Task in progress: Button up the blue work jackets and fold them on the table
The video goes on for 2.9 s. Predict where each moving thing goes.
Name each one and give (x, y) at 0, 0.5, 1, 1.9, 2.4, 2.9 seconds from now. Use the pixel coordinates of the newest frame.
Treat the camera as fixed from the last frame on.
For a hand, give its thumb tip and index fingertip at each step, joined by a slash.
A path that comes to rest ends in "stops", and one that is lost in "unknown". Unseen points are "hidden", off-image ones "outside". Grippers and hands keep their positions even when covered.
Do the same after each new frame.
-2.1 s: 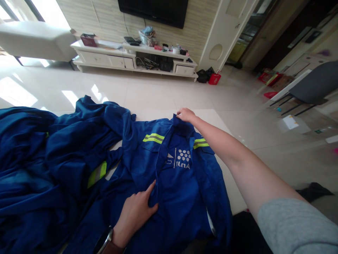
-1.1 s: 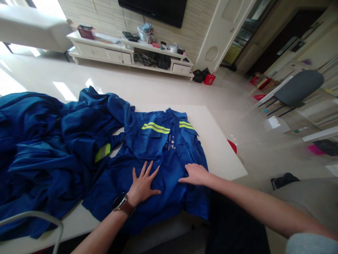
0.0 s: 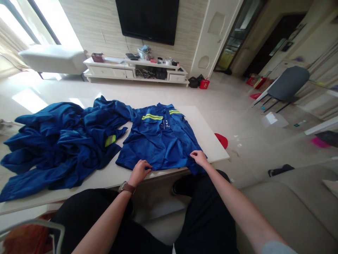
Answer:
blue work jacket with yellow stripes and white print: (160, 138) (158, 140) (156, 139) (165, 144) (154, 142) (148, 152)
left hand: (152, 168)/(153, 168) (151, 161)/(149, 164) (158, 165)/(161, 166) (132, 168)/(131, 165) (138, 166)/(143, 165) (140, 173)/(148, 172)
right hand: (190, 153)/(193, 152) (208, 138)/(212, 140) (164, 160)/(164, 159) (198, 169)/(190, 160) (146, 161)/(136, 164) (155, 188)/(153, 181)

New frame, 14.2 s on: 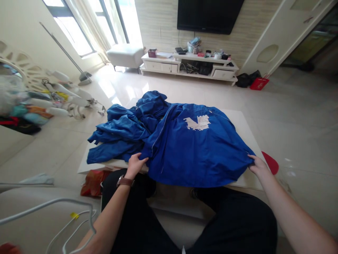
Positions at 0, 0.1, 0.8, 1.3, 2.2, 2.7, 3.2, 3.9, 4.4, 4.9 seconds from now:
blue work jacket with yellow stripes and white print: (195, 145) (195, 146) (190, 143) (188, 143) (209, 153) (201, 139) (202, 139) (199, 137) (198, 138) (194, 139)
crumpled blue work jacket: (120, 135) (120, 135) (120, 135) (120, 138) (147, 125) (131, 139) (133, 138) (136, 135) stops
left hand: (148, 157)/(145, 157) (154, 151)/(155, 152) (183, 175)/(188, 174) (139, 141)/(134, 139) (166, 94)/(164, 100) (127, 127)/(115, 120) unknown

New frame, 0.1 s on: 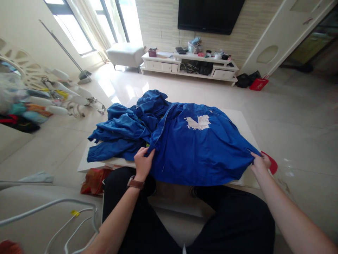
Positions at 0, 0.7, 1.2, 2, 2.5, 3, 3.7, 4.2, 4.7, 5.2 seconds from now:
blue work jacket with yellow stripes and white print: (195, 145) (191, 142) (189, 142) (209, 152) (202, 139) (203, 138) (200, 136) (199, 137) (195, 138) (194, 135)
crumpled blue work jacket: (120, 134) (120, 134) (121, 136) (150, 122) (132, 138) (134, 136) (137, 134) stops
left hand: (155, 150)/(156, 151) (183, 174)/(189, 172) (140, 140)/(135, 138) (168, 92)/(166, 98) (129, 125)/(117, 119) unknown
right hand: (253, 149)/(258, 150) (217, 164)/(219, 158) (213, 164)/(215, 159) (211, 163)/(213, 159) (210, 164)/(212, 158) (213, 161)/(215, 156) (203, 160)/(205, 159) (200, 154)/(199, 158) (227, 141)/(228, 149) (227, 141)/(230, 147)

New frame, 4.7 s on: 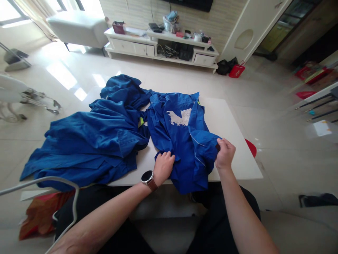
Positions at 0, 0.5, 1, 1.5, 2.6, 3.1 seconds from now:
left hand: (175, 161)/(174, 160) (139, 136)/(141, 138) (153, 175)/(163, 165) (168, 159)/(171, 159) (173, 157)/(174, 158) (173, 156)/(176, 156)
right hand: (216, 139)/(218, 147) (216, 138)/(219, 144) (205, 138)/(209, 146) (200, 139)/(199, 142) (177, 147)/(179, 147) (175, 150)/(176, 148)

